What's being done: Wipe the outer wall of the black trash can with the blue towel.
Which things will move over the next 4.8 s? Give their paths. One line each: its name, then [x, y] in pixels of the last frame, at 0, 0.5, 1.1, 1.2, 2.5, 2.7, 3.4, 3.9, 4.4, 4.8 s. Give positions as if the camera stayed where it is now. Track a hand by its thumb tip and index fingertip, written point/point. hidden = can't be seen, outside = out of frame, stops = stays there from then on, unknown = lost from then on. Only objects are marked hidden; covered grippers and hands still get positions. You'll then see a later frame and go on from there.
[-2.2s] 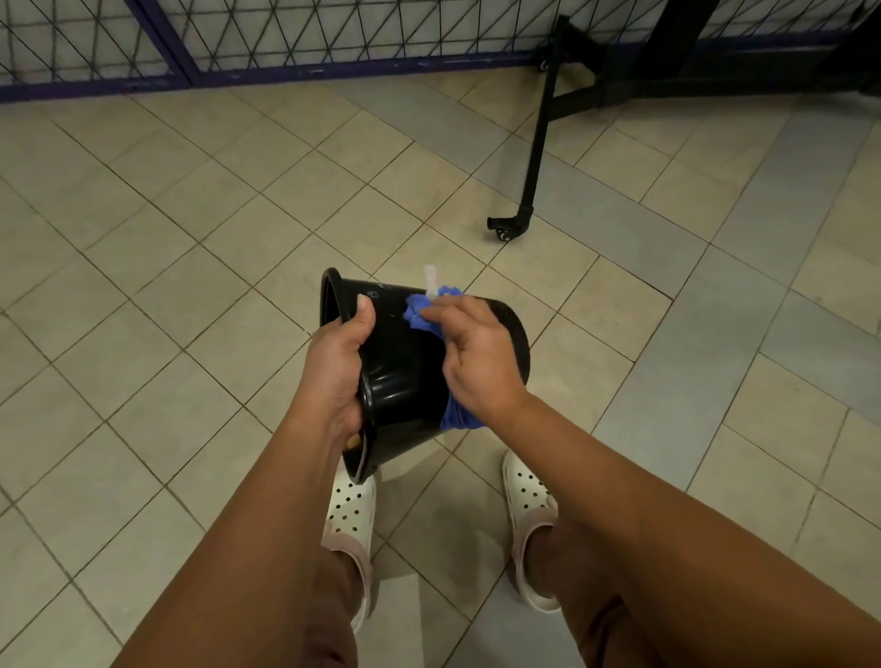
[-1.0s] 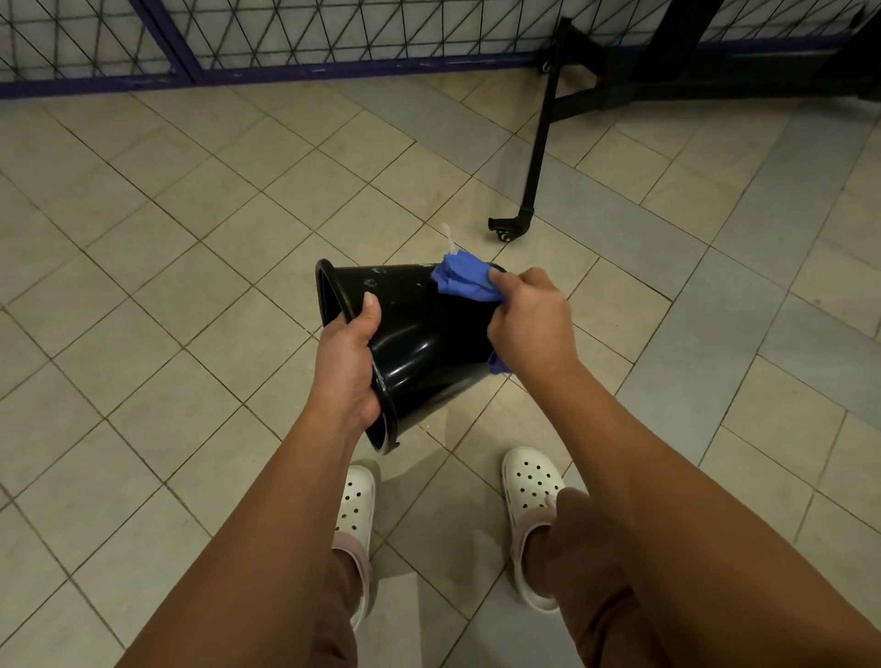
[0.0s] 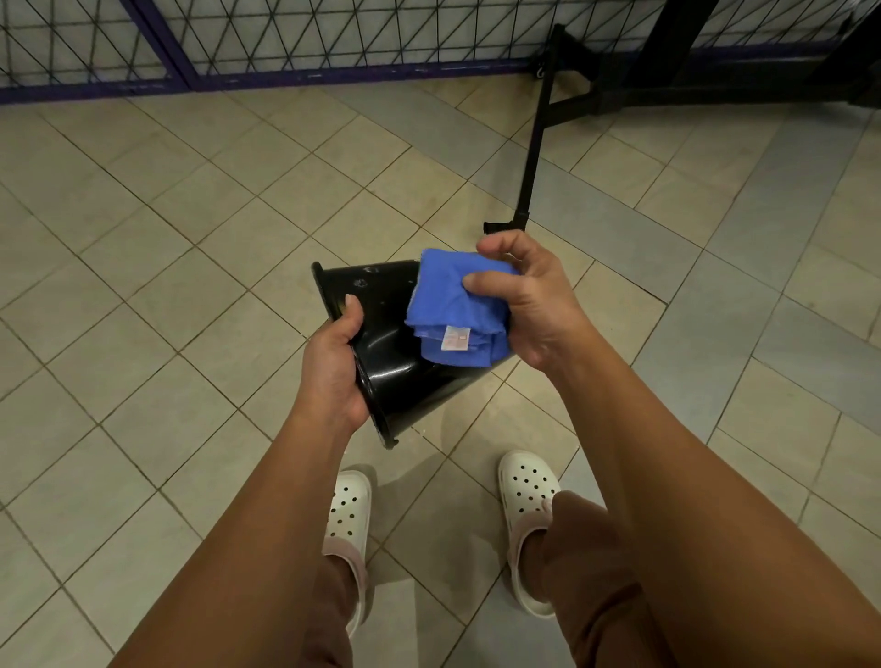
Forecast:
black trash can: [409, 342] [422, 337] [419, 341] [419, 340] [393, 359] [393, 361] [405, 378] [381, 373] [393, 373] [405, 378]
blue towel: [458, 307] [463, 281] [502, 285] [508, 295] [425, 312] [446, 321] [418, 334] [397, 360] [417, 339] [484, 323]
left hand: [358, 300]/[384, 308] [370, 305]/[387, 308] [387, 317]/[386, 308] [386, 316]/[389, 310] [351, 291]/[394, 309] [366, 296]/[397, 317] [366, 306]/[405, 325] [329, 304]/[370, 326] [346, 305]/[387, 321] [366, 305]/[400, 325]
right hand: [462, 284]/[481, 253] [449, 297]/[445, 264] [496, 287]/[519, 262] [494, 300]/[528, 280] [414, 338]/[413, 304] [443, 342]/[447, 313] [405, 360]/[397, 329] [383, 388]/[373, 358] [393, 362]/[387, 333] [471, 326]/[474, 307]

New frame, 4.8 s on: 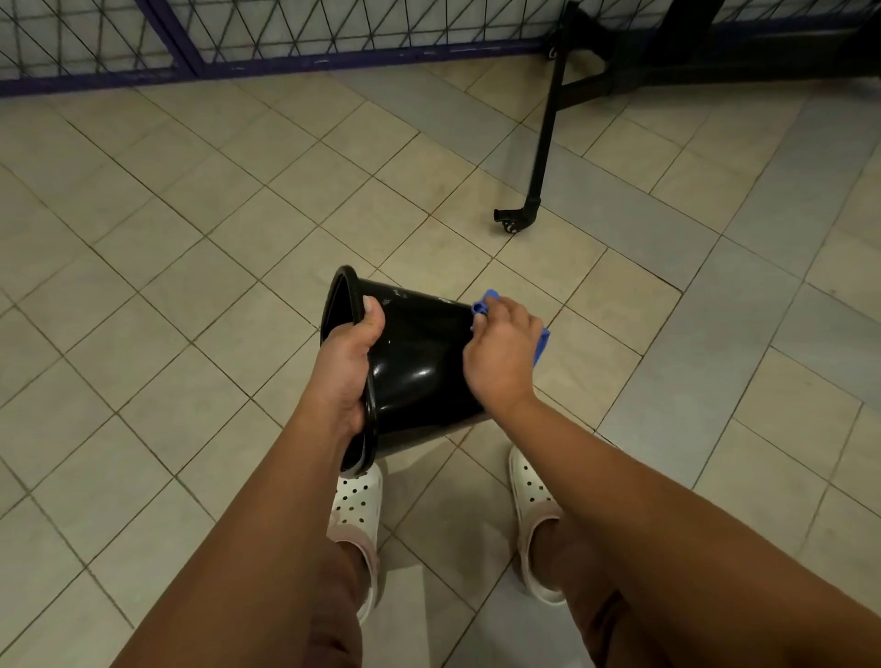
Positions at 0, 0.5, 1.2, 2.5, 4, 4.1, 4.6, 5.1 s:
blue towel: [496, 311] [487, 303] [411, 310] [434, 310] [478, 292] [487, 296] [486, 293] [496, 291]
left hand: [377, 293]/[410, 314] [371, 292]/[399, 310] [354, 290]/[409, 308] [362, 275]/[410, 304] [390, 290]/[412, 306] [388, 286]/[411, 303] [382, 278]/[408, 299] [374, 275]/[397, 300]
right hand: [483, 314]/[486, 296] [483, 315]/[485, 297] [404, 335]/[395, 306] [424, 329]/[426, 299] [476, 290]/[473, 281] [484, 298]/[484, 291] [481, 292]/[479, 283] [503, 285]/[504, 286]

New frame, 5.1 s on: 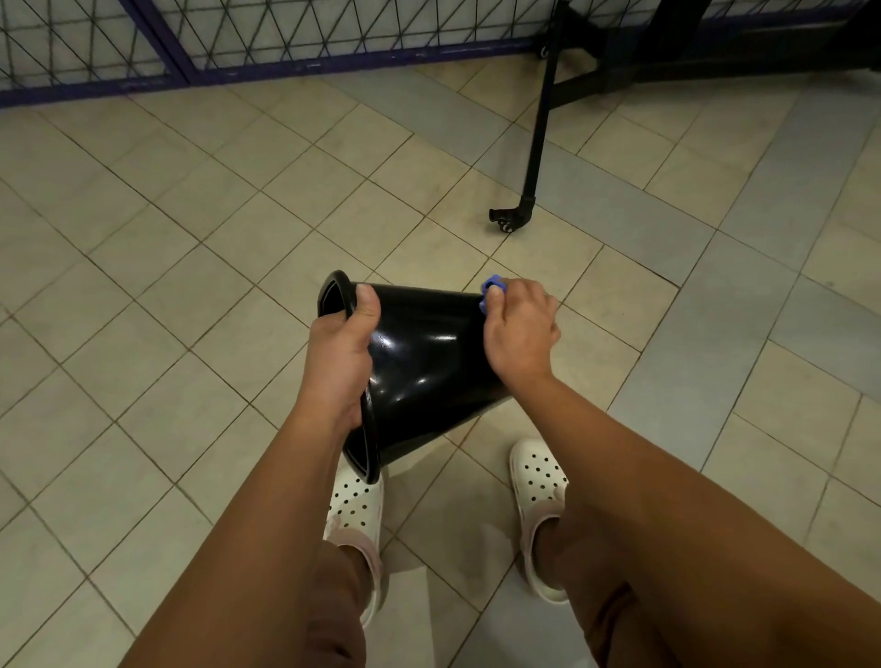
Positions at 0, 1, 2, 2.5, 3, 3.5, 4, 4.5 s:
black trash can: [417, 366] [420, 360] [411, 351] [410, 320] [418, 342] [432, 355] [418, 368] [435, 374]
blue towel: [491, 291] [432, 295] [480, 314] [490, 294] [490, 268] [426, 292] [460, 310] [424, 312]
left hand: [368, 277]/[392, 302] [355, 280]/[391, 303] [330, 288]/[362, 307] [336, 293]/[358, 303] [346, 276]/[381, 291] [351, 270]/[395, 294] [370, 294]/[394, 312] [358, 272]/[402, 308]
right hand: [499, 285]/[500, 286] [418, 315]/[420, 281] [455, 326]/[496, 297] [466, 306]/[507, 278] [473, 284]/[497, 246] [405, 322]/[401, 274] [446, 327]/[445, 296] [410, 347]/[401, 311]

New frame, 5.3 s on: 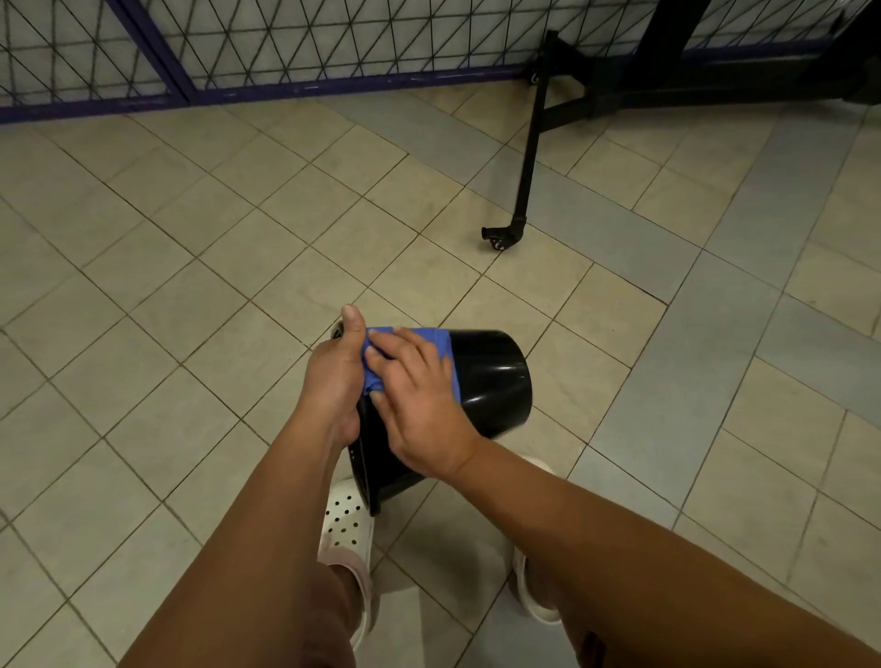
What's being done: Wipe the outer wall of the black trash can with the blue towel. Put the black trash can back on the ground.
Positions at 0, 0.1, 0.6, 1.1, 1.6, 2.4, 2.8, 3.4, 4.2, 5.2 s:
black trash can: [427, 404] [426, 397] [405, 391] [396, 399] [404, 390] [357, 362] [341, 349] [326, 356] [330, 364] [348, 370]
blue towel: [412, 353] [406, 342] [415, 355] [461, 339] [480, 320] [428, 339] [439, 369] [418, 388] [409, 408] [435, 395]
left hand: [354, 297]/[391, 339] [356, 297]/[394, 331] [329, 300]/[362, 332] [349, 301]/[364, 327] [378, 304]/[382, 320] [370, 319]/[371, 314] [383, 344]/[379, 338] [386, 369]/[378, 369] [384, 405]/[384, 393] [418, 426]/[402, 409]
right hand: [374, 388]/[371, 350] [375, 372]/[371, 333] [387, 378]/[389, 345] [446, 350]/[460, 325] [472, 321]/[478, 304] [426, 340]/[429, 315] [440, 345]/[436, 338] [413, 371]/[406, 360] [405, 393]/[397, 382] [425, 376]/[431, 364]

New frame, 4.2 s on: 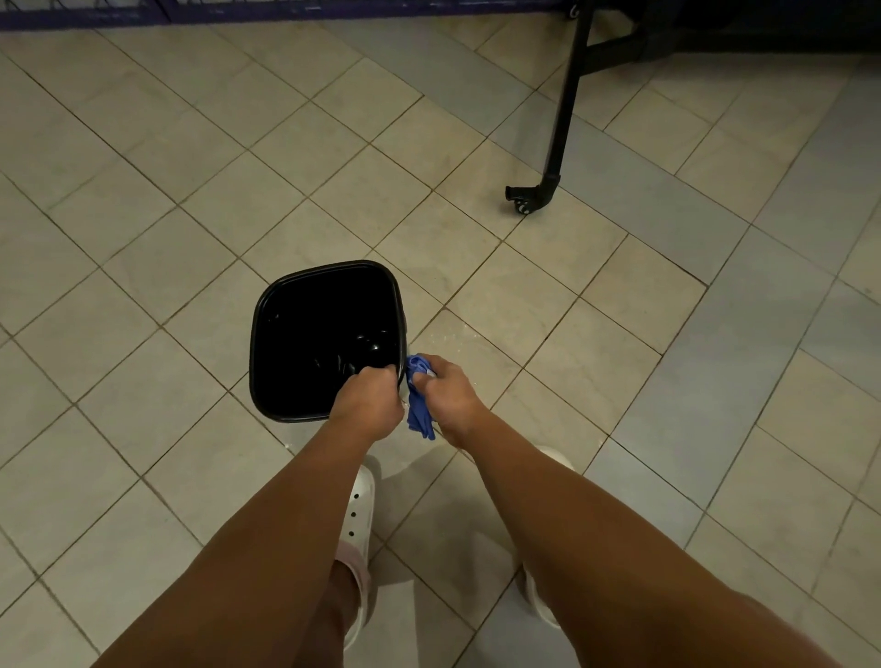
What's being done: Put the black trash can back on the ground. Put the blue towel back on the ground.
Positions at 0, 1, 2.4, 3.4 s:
black trash can: [329, 339] [350, 346] stops
blue towel: [420, 394] [451, 381] [485, 353] [491, 339]
left hand: [391, 389]/[391, 374] [429, 414]/[411, 393] [435, 344]/[450, 311] [476, 353]/[484, 350]
right hand: [416, 377]/[407, 363] [441, 359]/[447, 344] [513, 332]/[515, 324] [510, 339]/[504, 305]

